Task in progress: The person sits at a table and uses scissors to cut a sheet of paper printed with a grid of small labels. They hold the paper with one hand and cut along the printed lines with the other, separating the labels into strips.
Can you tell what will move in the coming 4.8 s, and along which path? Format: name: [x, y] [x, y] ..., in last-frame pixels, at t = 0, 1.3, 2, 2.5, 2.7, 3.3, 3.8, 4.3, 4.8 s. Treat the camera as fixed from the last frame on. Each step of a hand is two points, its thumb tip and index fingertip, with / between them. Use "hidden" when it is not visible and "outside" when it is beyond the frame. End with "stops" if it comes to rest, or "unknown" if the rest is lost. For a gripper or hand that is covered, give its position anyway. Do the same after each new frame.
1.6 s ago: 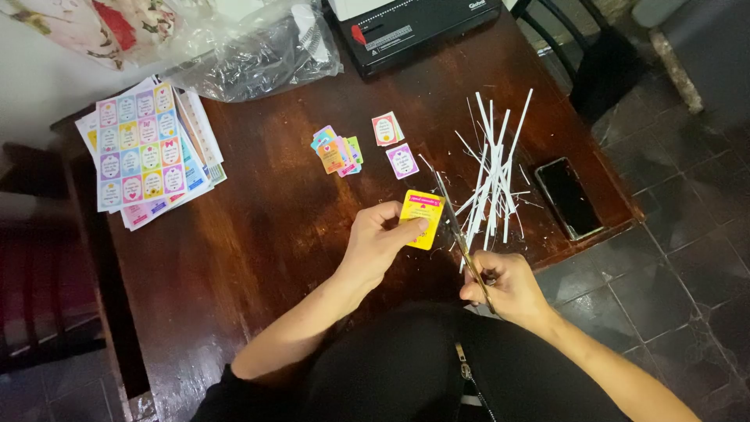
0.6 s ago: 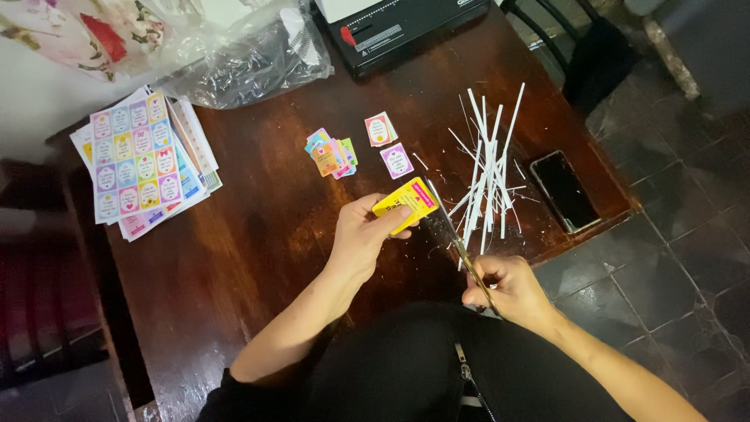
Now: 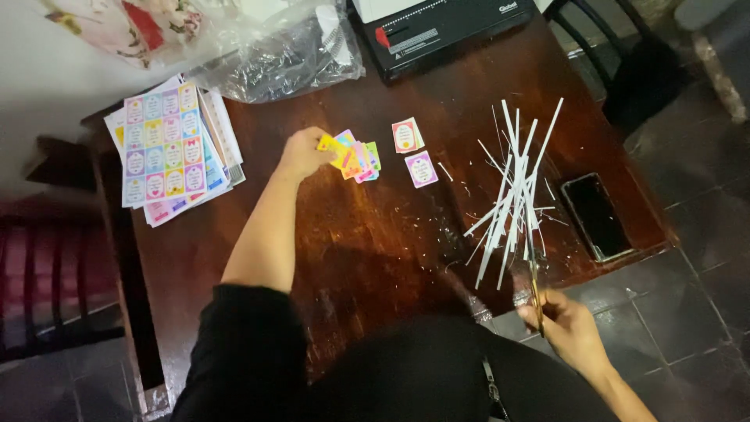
gold-handled scissors: [533, 270] [560, 293] [326, 287] [239, 313] [245, 308] [271, 322] [369, 257] [420, 260] [494, 263]
small yellow card: [337, 154] [340, 171] stops
pile of white paper strips: [516, 197] [516, 197] [516, 197] [492, 201] [484, 218] [509, 194] [517, 198] stops
left hand: [335, 157]/[329, 145] [499, 221]/[481, 218] [341, 286]/[352, 289] [246, 314]/[259, 316] [248, 310]/[259, 310] [280, 323]/[291, 325] [368, 266]/[381, 268] [397, 281]/[401, 280] [215, 187]/[174, 172]
right hand: [523, 314]/[528, 312] [616, 334]/[553, 347] [396, 343]/[383, 317] [413, 263]/[438, 213] [387, 301]/[397, 244] [431, 219]/[456, 176] [394, 289]/[396, 259] [406, 302]/[408, 285] [470, 294]/[484, 280]

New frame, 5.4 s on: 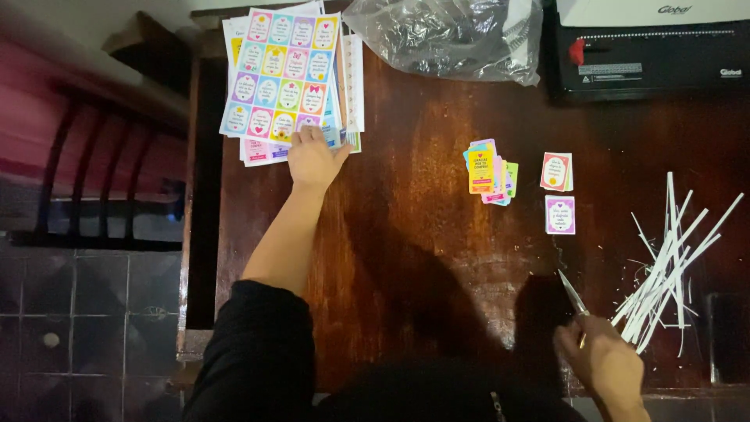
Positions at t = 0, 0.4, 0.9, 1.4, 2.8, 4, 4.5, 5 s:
gold-handled scissors: [582, 312] [567, 294] stops
white sheet of small pink labels: [353, 84] [353, 84] [353, 84] [330, 70] [324, 71] [318, 84] [336, 73] [621, 182]
sheaf of colorful label sheets: [282, 77] [281, 81] [260, 64] [251, 55] [260, 60] [231, 49] [263, 57] [277, 72]
left hand: [344, 146]/[312, 125] [344, 149]/[312, 120] [285, 118]/[280, 119] [273, 112]/[275, 115] [296, 126]/[291, 130] [267, 123]/[266, 116] [268, 118]/[265, 111] [343, 163]/[324, 140]
right hand: [560, 332]/[578, 330] [512, 334]/[529, 318] [392, 172]/[399, 170] [328, 114]/[349, 95] [336, 114]/[340, 89] [331, 47]/[325, 29] [363, 45]/[368, 25] [724, 234]/outside

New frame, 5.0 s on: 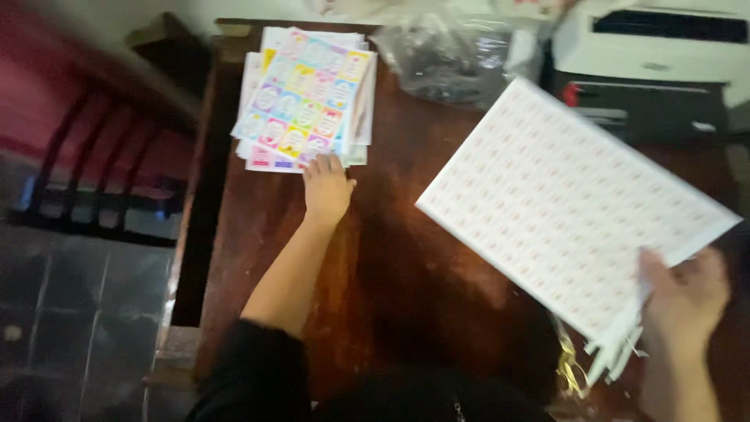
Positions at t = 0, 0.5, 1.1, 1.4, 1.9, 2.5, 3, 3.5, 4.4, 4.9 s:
gold-handled scissors: [566, 347] [566, 347] [550, 329] [548, 332] [599, 375] [579, 387] [573, 384] [583, 395] [579, 385] [578, 378]
white sheet of small pink labels: [574, 211] [468, 266] [359, 275] [330, 288] [383, 251] [401, 256] [419, 260] [424, 260] [431, 256] [436, 253]
sheaf of colorful label sheets: [307, 97] [333, 118] stops
left hand: [349, 177]/[334, 157] [395, 284]/[365, 224] [298, 324]/[236, 298] [273, 329]/[225, 291] [309, 325]/[294, 296] [320, 336]/[300, 307] [337, 333]/[321, 303] [340, 329]/[325, 299] [344, 331]/[329, 301] [351, 327]/[337, 297]
right hand: [646, 254]/[665, 243] [607, 301]/[606, 285] [551, 362]/[561, 356] [542, 364]/[555, 376] [554, 401]/[548, 386] outside/[558, 411] outside/[551, 407] outside/[558, 419] outside/[561, 421] outside

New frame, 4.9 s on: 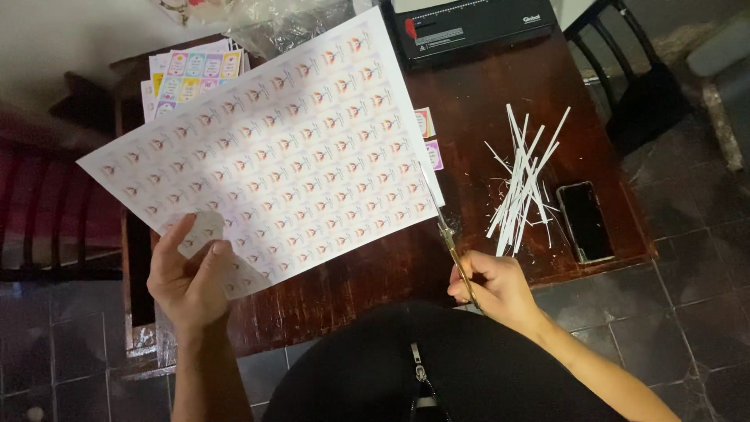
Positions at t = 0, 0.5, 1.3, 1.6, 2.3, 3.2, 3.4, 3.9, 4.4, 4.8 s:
gold-handled scissors: [446, 234] [459, 246] [490, 252] [491, 249] [504, 245] [516, 237] [523, 233] [531, 237] [546, 221] [553, 111]
white sheet of small pink labels: [281, 162] [315, 176] [357, 172] [358, 171] [380, 199] [392, 207] [397, 209] [407, 203] [432, 194] [412, 161]
left hand: [219, 244]/[193, 219] [242, 242]/[221, 213] [276, 229]/[262, 200] [280, 228]/[267, 198] [299, 237]/[289, 206] [311, 236]/[305, 206] [319, 237]/[313, 207] [330, 228]/[325, 197] [360, 209]/[361, 182] [337, 171]/[344, 137]
right hand: [450, 287]/[458, 285] [458, 301]/[469, 293] [474, 291]/[483, 288] [475, 287]/[485, 289] [489, 290]/[490, 282] [494, 284]/[498, 286] [501, 282]/[513, 282] [505, 269]/[516, 277] [520, 241]/[529, 254] [532, 175]/[545, 167]

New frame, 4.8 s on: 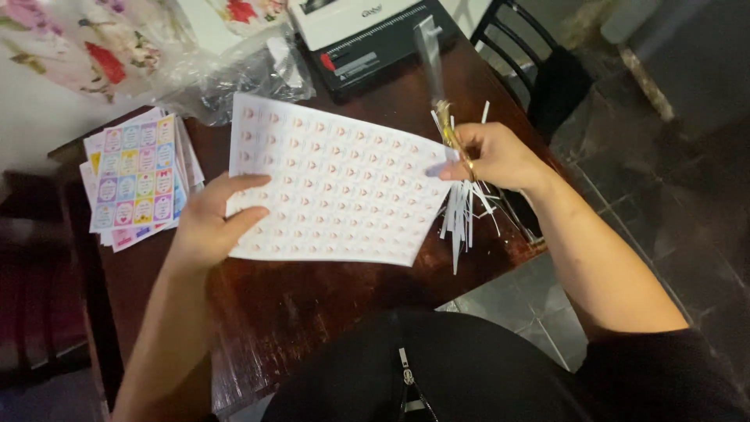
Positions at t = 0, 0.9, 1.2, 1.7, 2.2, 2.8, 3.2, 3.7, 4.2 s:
gold-handled scissors: [444, 115] [410, 236] [395, 255] [394, 254] [395, 253] [398, 250] [398, 247] [403, 246] [409, 244]
white sheet of small pink labels: [332, 188] [215, 170] [209, 181] [208, 182] [205, 181] [205, 181] [205, 178] [244, 176] [264, 177]
left hand: [264, 213]/[263, 181] [246, 253]/[220, 228] [242, 262]/[214, 237] [243, 265]/[216, 241] [242, 264]/[218, 240] [242, 264]/[215, 241] [246, 263]/[217, 239] [257, 264]/[233, 236] [275, 268]/[255, 242]
right hand: [444, 173]/[455, 163] [415, 281]/[418, 273] [409, 309]/[411, 293] [406, 310]/[409, 293] [411, 310]/[410, 294] [410, 307]/[418, 296] [407, 299]/[417, 295] [406, 300]/[421, 291] [407, 293]/[420, 288]

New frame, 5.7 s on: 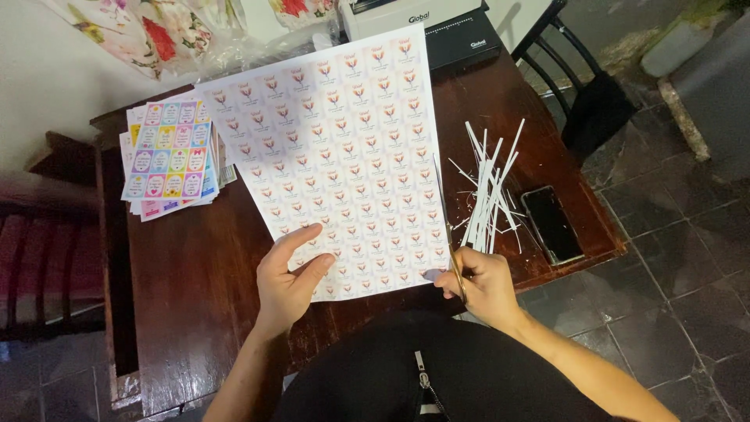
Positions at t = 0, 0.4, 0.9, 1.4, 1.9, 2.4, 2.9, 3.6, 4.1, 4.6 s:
gold-handled scissors: [450, 240] [455, 231] [458, 227] [462, 219] [466, 215] [469, 212] [478, 208] [488, 192] [533, 132] [482, 119]
white sheet of small pink labels: [337, 173] [353, 183] [357, 181] [365, 188] [368, 193] [372, 193] [384, 200] [398, 200] [405, 189] [388, 200]
left hand: [329, 258]/[319, 229] [336, 263]/[327, 234] [341, 263]/[332, 234] [342, 268]/[335, 239] [345, 270]/[339, 241] [347, 270]/[342, 242] [352, 273]/[348, 245] [364, 264]/[362, 237] [362, 241]/[364, 215] [292, 252]/[298, 245]
right hand: [436, 278]/[445, 280] [438, 275]/[454, 278] [439, 271]/[460, 276] [443, 265]/[457, 269] [448, 264]/[462, 266] [444, 256]/[465, 263] [454, 252]/[468, 251] [462, 228]/[471, 233] [494, 164]/[508, 164] [468, 180]/[476, 172]

